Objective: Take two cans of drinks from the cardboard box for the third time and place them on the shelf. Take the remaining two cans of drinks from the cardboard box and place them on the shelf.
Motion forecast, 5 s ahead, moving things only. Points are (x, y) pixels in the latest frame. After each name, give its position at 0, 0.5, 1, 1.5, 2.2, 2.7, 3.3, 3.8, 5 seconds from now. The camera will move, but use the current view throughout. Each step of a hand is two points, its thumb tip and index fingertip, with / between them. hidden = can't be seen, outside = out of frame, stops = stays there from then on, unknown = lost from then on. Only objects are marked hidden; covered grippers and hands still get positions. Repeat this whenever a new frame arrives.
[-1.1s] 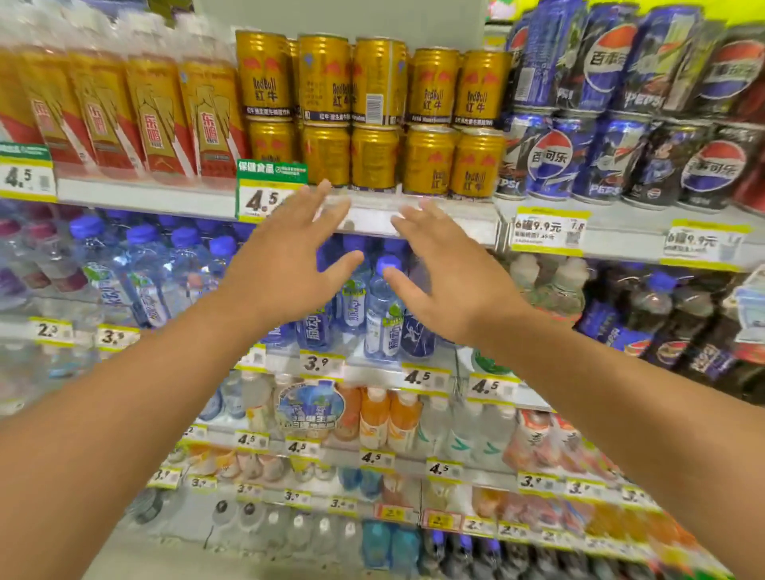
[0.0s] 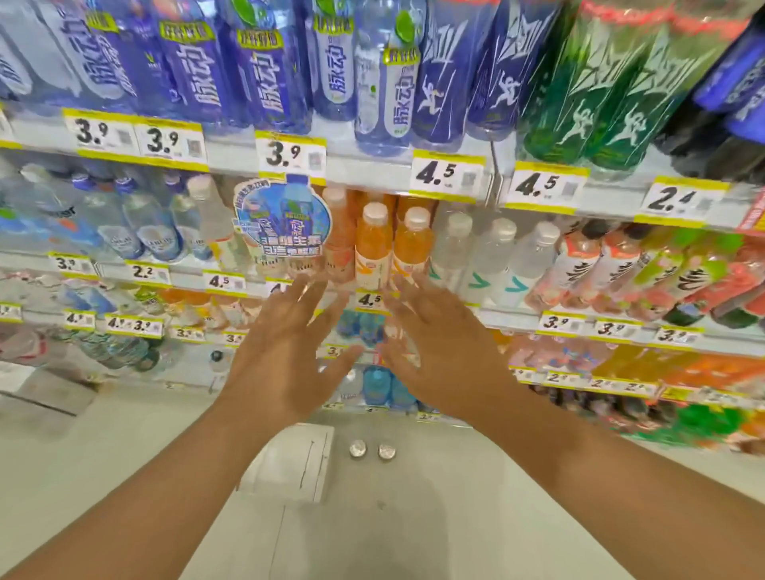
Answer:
gold Red Bull can: (357, 450) (357, 450) (357, 450) (357, 450) (357, 449) (362, 437) (370, 342) outside hidden
gold Red Bull can: (386, 453) (386, 453) (386, 453) (386, 453) (386, 452) (395, 443) (462, 364) outside hidden
left hand: (356, 346)/(342, 295) (369, 436)/(360, 401) (374, 448)/(364, 422) (374, 452)/(365, 426) (366, 461)/(354, 442) (371, 450)/(360, 428) (395, 372)/(372, 320) outside unknown
right hand: (381, 341)/(388, 296) (378, 426)/(387, 393) (377, 442)/(386, 417) (374, 447)/(381, 421) (378, 464)/(387, 444) (385, 455)/(395, 434) (438, 390)/(451, 339) outside unknown

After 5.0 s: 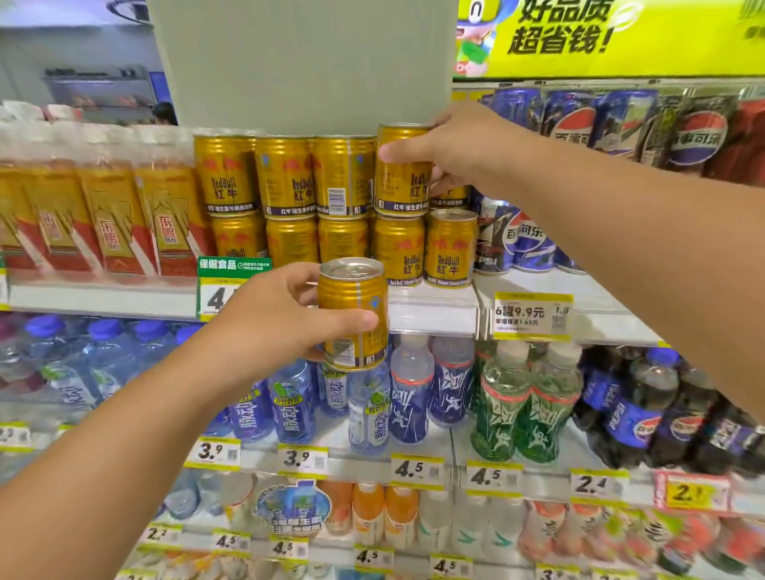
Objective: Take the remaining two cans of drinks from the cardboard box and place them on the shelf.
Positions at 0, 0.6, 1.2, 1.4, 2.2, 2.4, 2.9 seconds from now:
gold Red Bull can: (354, 313) (363, 312) (403, 304) (411, 303) (463, 160) (461, 172) (458, 180)
left hand: (375, 317)/(360, 279) (383, 314)/(368, 277) (419, 311)/(407, 273) (425, 293)/(411, 262) (395, 332)/(377, 271) (392, 336)/(375, 274) (394, 329)/(374, 269)
right hand: (374, 156)/(398, 155) (390, 158)/(423, 153) (389, 342)/(398, 288) (393, 330)/(398, 282) (437, 156)/(454, 151) (436, 170)/(458, 159) (434, 181)/(454, 175)

